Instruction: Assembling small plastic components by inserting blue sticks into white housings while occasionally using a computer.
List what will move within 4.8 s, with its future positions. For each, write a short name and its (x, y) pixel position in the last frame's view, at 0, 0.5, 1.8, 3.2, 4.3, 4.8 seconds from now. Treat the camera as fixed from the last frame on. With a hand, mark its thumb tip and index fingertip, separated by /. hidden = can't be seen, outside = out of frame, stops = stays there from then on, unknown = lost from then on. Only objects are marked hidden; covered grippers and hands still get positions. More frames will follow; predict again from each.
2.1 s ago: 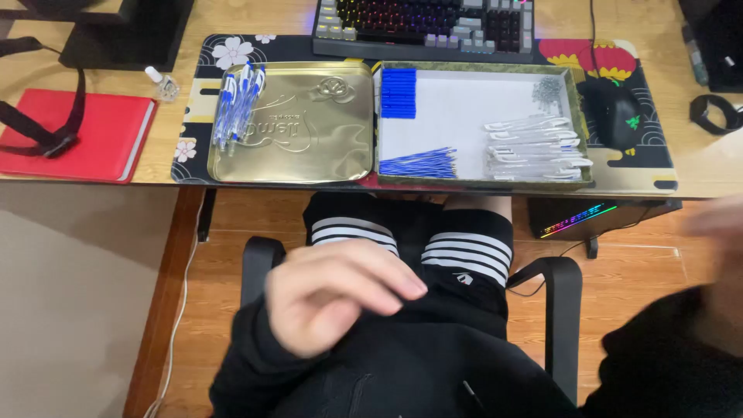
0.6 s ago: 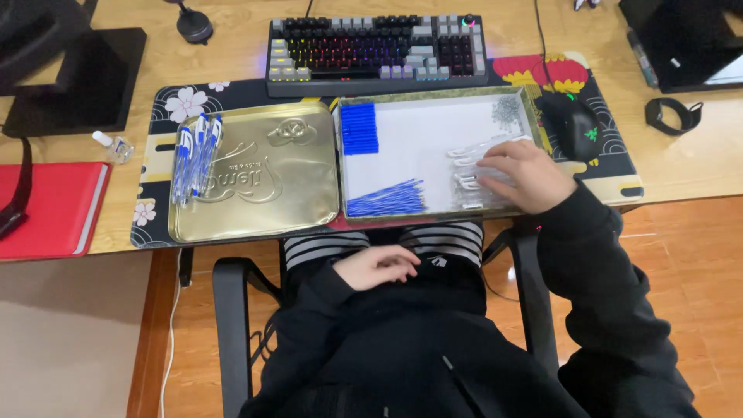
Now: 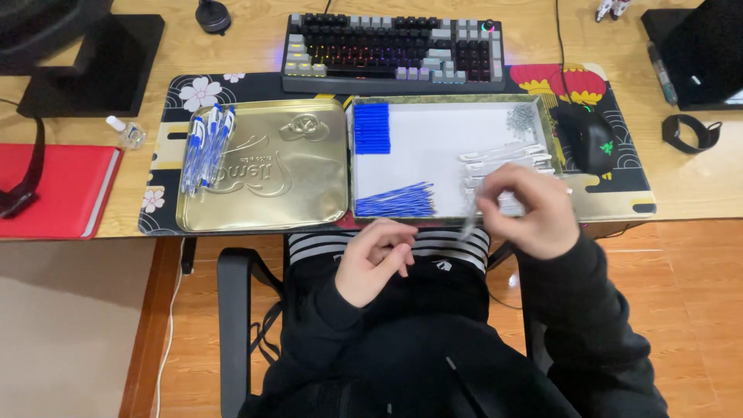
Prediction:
clear pen barrel with white clip: (471, 218) (421, 220) (397, 240) (379, 226) (397, 240) (386, 234)
thin blue ink refill: hidden hidden hidden hidden (397, 198) (419, 141)
left hand: (406, 247)/(416, 229) (413, 248)/(406, 224) (409, 252)/(398, 236) (389, 230)/(393, 216) (405, 243)/(407, 231) (397, 235)/(403, 219)
right hand: (473, 204)/(478, 194) (516, 122)/(525, 122) (491, 138)/(488, 127) (481, 113)/(478, 116) (408, 194)/(412, 192) (421, 164)/(420, 150)

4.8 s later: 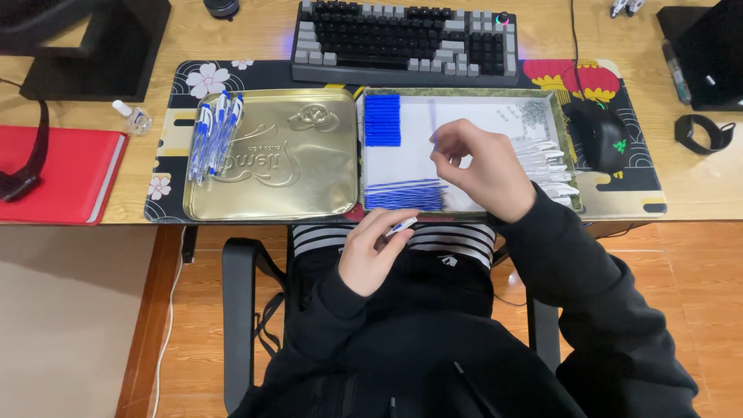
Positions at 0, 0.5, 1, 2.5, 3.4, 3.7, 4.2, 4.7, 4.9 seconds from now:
clear pen barrel with white clip: (398, 228) (386, 232) (388, 234) (374, 225) (383, 228) (392, 233) (399, 240) (407, 248) (407, 247)
thin blue ink refill: (434, 134) (454, 190) (448, 197) hidden hidden hidden hidden hidden hidden
short blue plastic stick: hidden hidden hidden hidden hidden hidden (382, 147) (382, 150) (408, 137)
left hand: (408, 229)/(416, 213) (407, 225)/(413, 219) (408, 228)/(411, 222) (391, 219)/(389, 215) (402, 226)/(400, 220) (412, 231)/(409, 225) (418, 241)/(418, 231) (426, 249)/(428, 238) (425, 249)/(427, 238)
right hand: (435, 157)/(435, 142) (442, 199)/(430, 194) (439, 206)/(427, 198) (470, 101)/(476, 110) (540, 115)/(543, 121) (480, 116)/(480, 119) (399, 146)/(398, 139) (395, 149)/(394, 143) (408, 142)/(409, 133)

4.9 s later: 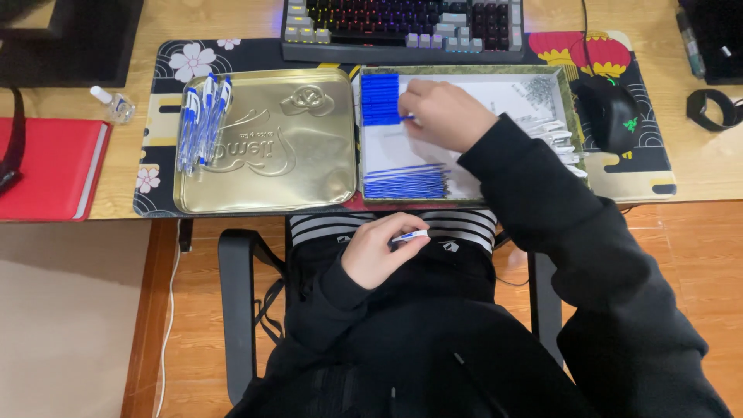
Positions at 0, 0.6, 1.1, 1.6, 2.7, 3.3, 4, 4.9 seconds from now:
clear pen barrel with white clip: (407, 236) (406, 233) (411, 238) (408, 231) (421, 245) (415, 242) (415, 232) (407, 232)
short blue plastic stick: (406, 118) hidden hidden (493, 183) (457, 237) (447, 231) hidden hidden
right hand: (407, 123)/(408, 114) (485, 107)/(495, 111) (543, 96)/(553, 101) (500, 191)/(491, 179) (460, 240)/(454, 238) (466, 232)/(464, 220) (439, 243)/(425, 223) (445, 238)/(435, 215)

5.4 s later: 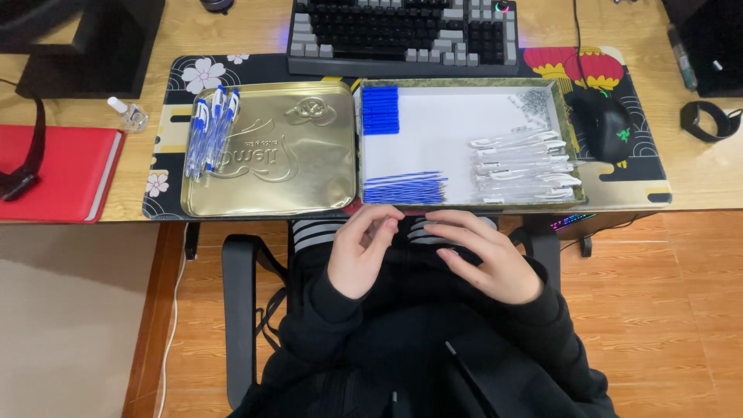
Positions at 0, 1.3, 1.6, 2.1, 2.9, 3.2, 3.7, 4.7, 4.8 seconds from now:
clear pen barrel with white clip: hidden (252, 152) (252, 150) (225, 143) (231, 152) stops
clear pen barrel with white clip: hidden hidden hidden hidden (528, 174) (466, 240) (423, 206) (418, 228) (423, 232)
left hand: (392, 218)/(403, 211) (240, 173)/(233, 163) (234, 177)/(238, 168) (230, 162)/(226, 160) (245, 163)/(231, 151) (426, 254)/(426, 220) (402, 233)/(407, 224) (412, 241)/(431, 239) (419, 246)/(428, 224)
right hand: (441, 250)/(426, 227) (478, 244)/(462, 225) (548, 183)/(546, 171) (537, 182)/(530, 166) (520, 181)/(519, 168) (456, 250)/(449, 235) (550, 98)/(548, 101) (484, 125)/(478, 122) (465, 152)/(456, 144)

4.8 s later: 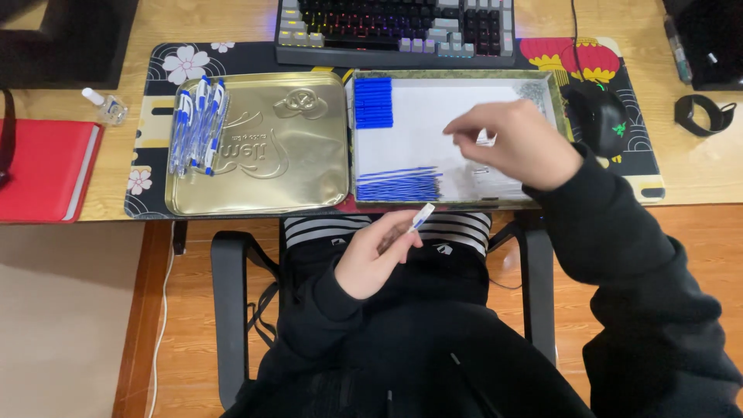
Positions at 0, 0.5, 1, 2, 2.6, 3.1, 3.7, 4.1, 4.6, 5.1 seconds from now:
clear pen barrel with white clip: (416, 223) (411, 223) (409, 218) (406, 219) (410, 222) (395, 218) (387, 214) (374, 225) (370, 226) (361, 220)
thin blue ink refill: hidden hidden hidden hidden (395, 179) (390, 147) (430, 148) (439, 174) (438, 182) (395, 202)
left hand: (411, 237)/(421, 215) (410, 230)/(415, 211) (406, 225)/(412, 208) (404, 227)/(410, 213) (410, 230)/(414, 214) (402, 226)/(401, 208) (392, 216)/(401, 198) (395, 214)/(400, 208) (389, 213)/(394, 208) (384, 209)/(385, 198)
right hand: (459, 141)/(449, 132) (433, 211)/(425, 209) (431, 208)/(423, 209) (402, 186)/(406, 179) (408, 179)/(413, 176) (407, 152)/(404, 146) (423, 164)/(411, 133) (423, 187)/(424, 174) (427, 183)/(421, 182) (395, 209)/(382, 192)

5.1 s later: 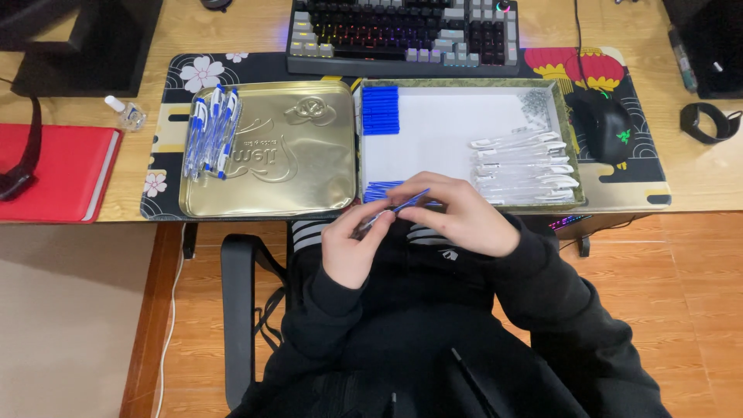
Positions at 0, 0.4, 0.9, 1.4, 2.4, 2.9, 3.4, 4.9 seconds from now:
clear pen barrel with white clip: (368, 224) (364, 224) (365, 224) (367, 229) (372, 224) (369, 223) (365, 225) (349, 232)
short blue plastic stick: hidden hidden (382, 136) (389, 148) (407, 206) (401, 202) (391, 206) (319, 207)
left hand: (390, 214)/(391, 202) (390, 211)/(391, 204) (390, 214)/(390, 208) (392, 217)/(392, 211) (393, 218)/(386, 207) (390, 215)/(383, 206) (384, 214)/(382, 209) (307, 195)/(331, 232)
right hand: (401, 213)/(388, 196) (383, 166)/(376, 142) (380, 167)/(380, 144) (400, 151)/(395, 153) (392, 210)/(388, 207) (390, 204)/(390, 205) (400, 203)/(391, 195) (599, 117)/(639, 84)

